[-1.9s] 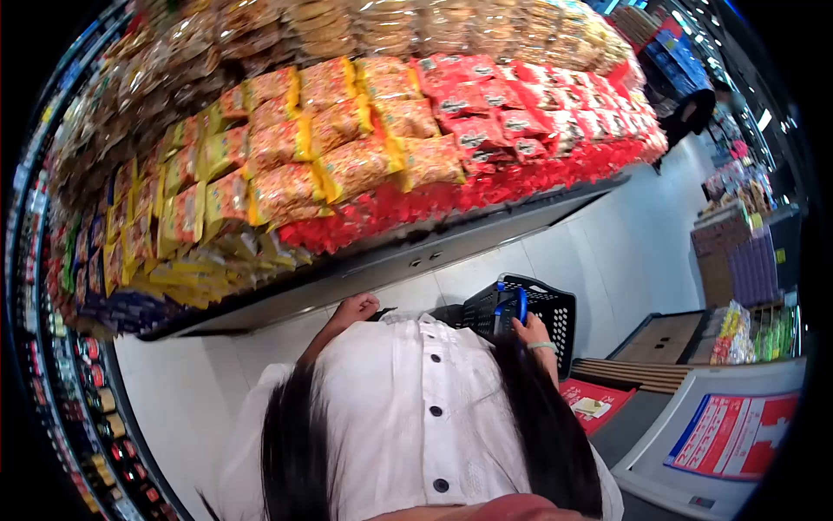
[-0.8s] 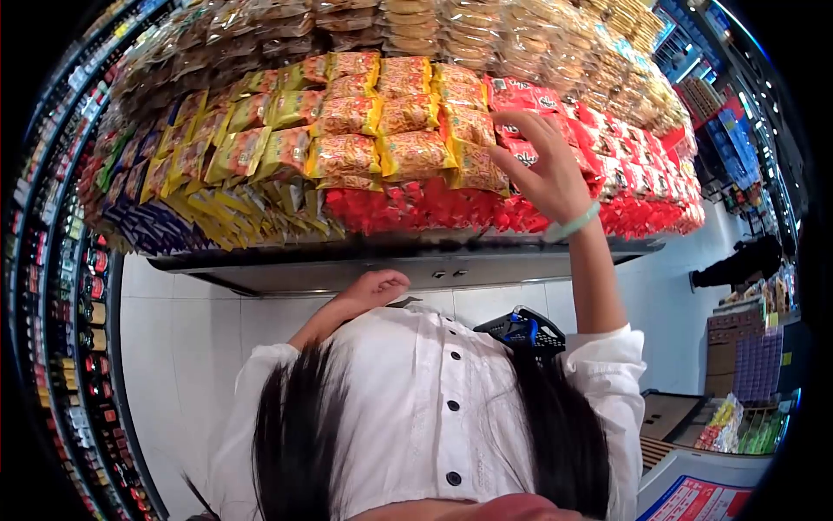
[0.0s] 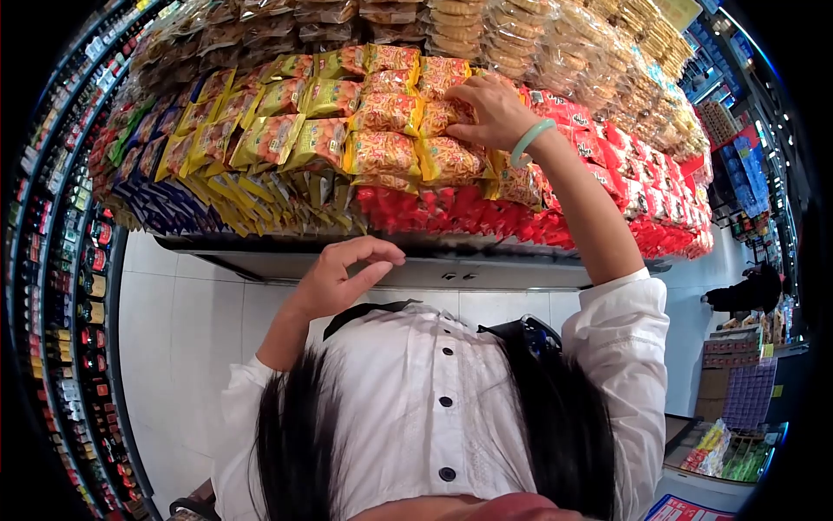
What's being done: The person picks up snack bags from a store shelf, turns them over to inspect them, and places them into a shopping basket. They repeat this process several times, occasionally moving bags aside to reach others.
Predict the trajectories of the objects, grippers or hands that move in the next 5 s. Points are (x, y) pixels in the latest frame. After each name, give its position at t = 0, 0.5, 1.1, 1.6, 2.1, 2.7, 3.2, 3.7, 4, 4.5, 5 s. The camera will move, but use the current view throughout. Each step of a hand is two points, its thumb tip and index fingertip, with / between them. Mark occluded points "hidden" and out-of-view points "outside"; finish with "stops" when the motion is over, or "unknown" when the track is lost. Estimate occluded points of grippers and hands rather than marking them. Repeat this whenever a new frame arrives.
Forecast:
bunch of yellow snack bags: (444, 117) (445, 115) (504, 112) (507, 149) (509, 146) (514, 156) (525, 153) (545, 138) (546, 134) (587, 154) (620, 332)
yellow snack bag: hidden hidden (394, 112) (398, 112) (394, 114) (438, 131) (444, 143) (451, 140) (453, 129) (487, 115) (562, 299)
left hand: (387, 268)/(397, 257) (387, 252)/(398, 247) (367, 151)/(379, 121) (392, 122)/(401, 89) (390, 121)/(403, 89) (456, 185)/(480, 142) (450, 170)/(475, 135) (451, 156)/(477, 128) (452, 145)/(476, 118) (524, 130)/(530, 111) (600, 314)/(598, 312)
right hand: (451, 128)/(451, 93) (454, 121)/(450, 91) (512, 129)/(518, 90) (515, 176)/(528, 123) (517, 195)/(520, 124) (521, 202)/(525, 130) (531, 189)/(531, 129) (539, 173)/(551, 121) (534, 163)/(549, 120) (577, 165)/(580, 142) (625, 334)/(621, 324)

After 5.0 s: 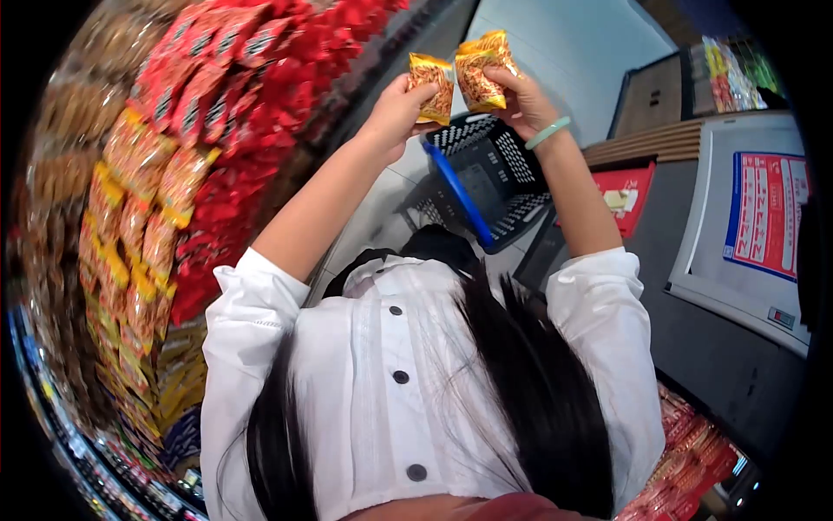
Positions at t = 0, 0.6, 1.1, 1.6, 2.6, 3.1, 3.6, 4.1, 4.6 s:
black shopping basket with blue handle: (487, 176) (487, 176) (487, 176) (491, 161) (463, 167) (343, 287) stops
bunch of yellow snack bags: (484, 72) (478, 184) (467, 164) (463, 151) hidden hidden hidden hidden hidden
yellow snack bag: (431, 89) (451, 196) (442, 165) (442, 165) hidden hidden hidden hidden hidden
bunch of yellow snack bags: hidden hidden hidden hidden (114, 291) (114, 291) (112, 289) (108, 285) (99, 332)
bunch of yellow snack bags: hidden hidden hidden hidden (125, 204) (125, 204) (134, 186) (133, 183) (105, 201)
left hand: (436, 87)/(437, 83) (480, 167)/(472, 158) (481, 178)/(474, 159) (466, 221)/(458, 196) (275, 336)/(277, 311) (107, 361)/(83, 345) (119, 299)/(98, 275) (112, 297)/(93, 273) (107, 346)/(83, 320)
right hand: (489, 68)/(476, 62) (466, 181)/(464, 188) (458, 167)/(460, 182) (472, 233)/(457, 214) (552, 264)/(550, 245) (207, 218)/(166, 207) (154, 184)/(116, 176) (155, 183)/(116, 174) (122, 206)/(90, 184)

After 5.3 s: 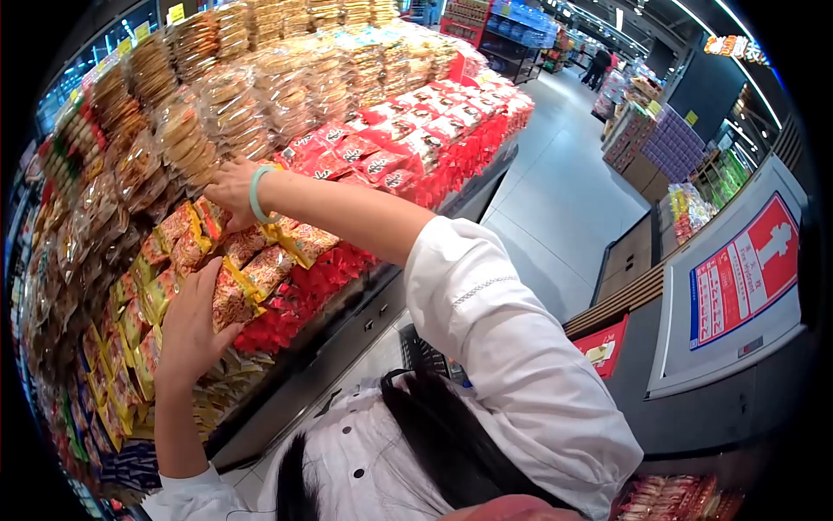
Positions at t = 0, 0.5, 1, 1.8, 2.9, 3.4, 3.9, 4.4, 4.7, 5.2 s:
bunch of yellow snack bags: (234, 294) (232, 292) (221, 286) (185, 269) (315, 199) (487, 259) (473, 316) (465, 324) (463, 327) (468, 319)
bunch of yellow snack bags: (221, 206) (219, 215) (216, 220) (206, 215) (409, 161) (495, 270) (473, 340) (466, 357) (469, 353) (477, 339)
left hand: (232, 328)/(216, 262) (224, 323)/(209, 257) (214, 314)/(203, 249) (201, 296)/(175, 235) (309, 237)/(295, 148) (481, 280)/(476, 239) (475, 325)/(465, 308) (470, 338)/(455, 324) (466, 350)/(456, 330) (461, 334)/(458, 332)
right hand: (232, 232)/(220, 198) (241, 234)/(216, 204) (236, 235)/(206, 209) (228, 223)/(199, 190) (402, 187)/(400, 129) (489, 283)/(496, 264) (474, 340)/(487, 336) (464, 353)/(479, 350) (465, 356)/(482, 349) (472, 345)/(477, 347)

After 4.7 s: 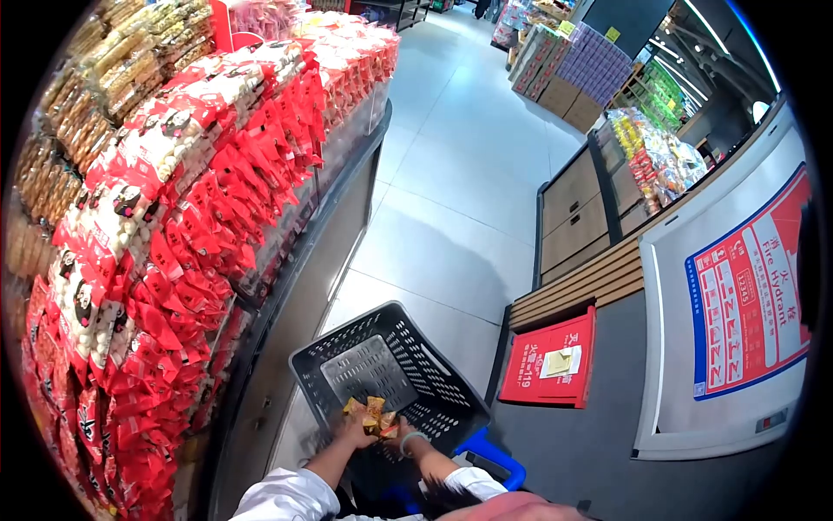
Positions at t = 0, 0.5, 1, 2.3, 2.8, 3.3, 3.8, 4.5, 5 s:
bunch of yellow snack bags: (364, 413) (352, 446) outside hidden hidden hidden hidden hidden hidden
bunch of yellow snack bags: (388, 426) (389, 419) outside hidden hidden hidden hidden hidden hidden
left hand: (379, 440)/(359, 411) (352, 460)/(349, 451) outside unknown
right hand: (380, 443)/(403, 418) (383, 435)/(393, 431) (212, 505)/(199, 474) unknown

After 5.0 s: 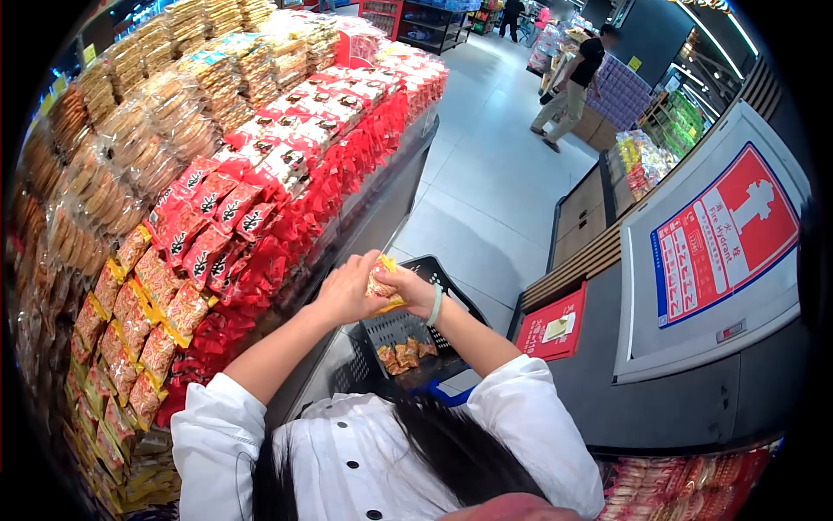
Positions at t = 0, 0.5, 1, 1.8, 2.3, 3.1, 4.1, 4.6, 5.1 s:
yellow snack bag: (388, 289) (433, 321) (415, 343) hidden hidden hidden hidden hidden hidden
yellow snack bag: (380, 277) (429, 325) (410, 350) hidden hidden hidden hidden hidden hidden
left hand: (384, 301)/(375, 254) (346, 379)/(344, 365) (341, 400)/(337, 391) (276, 402)/(276, 384) (110, 396)/(98, 368) (97, 322)/(83, 307) (99, 318)/(84, 312) (110, 321)/(91, 298) (107, 318)/(91, 297)
right hand: (378, 274)/(369, 270) (414, 323)/(426, 321) (406, 354)/(411, 348) (234, 267)/(218, 255) (129, 265)/(116, 250) (136, 246)/(122, 245) (115, 284)/(103, 273) stops

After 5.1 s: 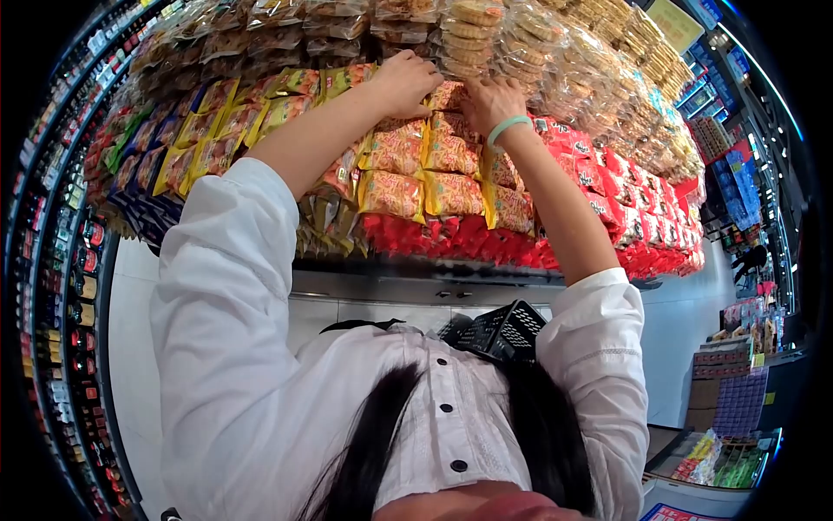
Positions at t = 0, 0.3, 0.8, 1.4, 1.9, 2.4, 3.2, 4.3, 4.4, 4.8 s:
black shopping basket with blue handle: (504, 333) (504, 333) (504, 333) (504, 333) (504, 333) (504, 333) (526, 371) (509, 372) stops
left hand: (426, 108)/(434, 79) (405, 137)/(413, 111) (383, 167)/(382, 148) (387, 99)/(401, 65) (385, 95)/(400, 71) (432, 141)/(458, 109) (452, 357)/(461, 349) (424, 346)/(423, 341) (426, 347)/(425, 342) (444, 351)/(439, 348)
right hand: (467, 103)/(473, 89) (459, 123)/(461, 98) (457, 163)/(449, 151) (481, 163)/(478, 141) (466, 160)/(461, 138) (601, 252)/(605, 236) (489, 425)/(495, 432) (495, 458)/(507, 458) (495, 462)/(508, 461) (497, 470)/(512, 464)

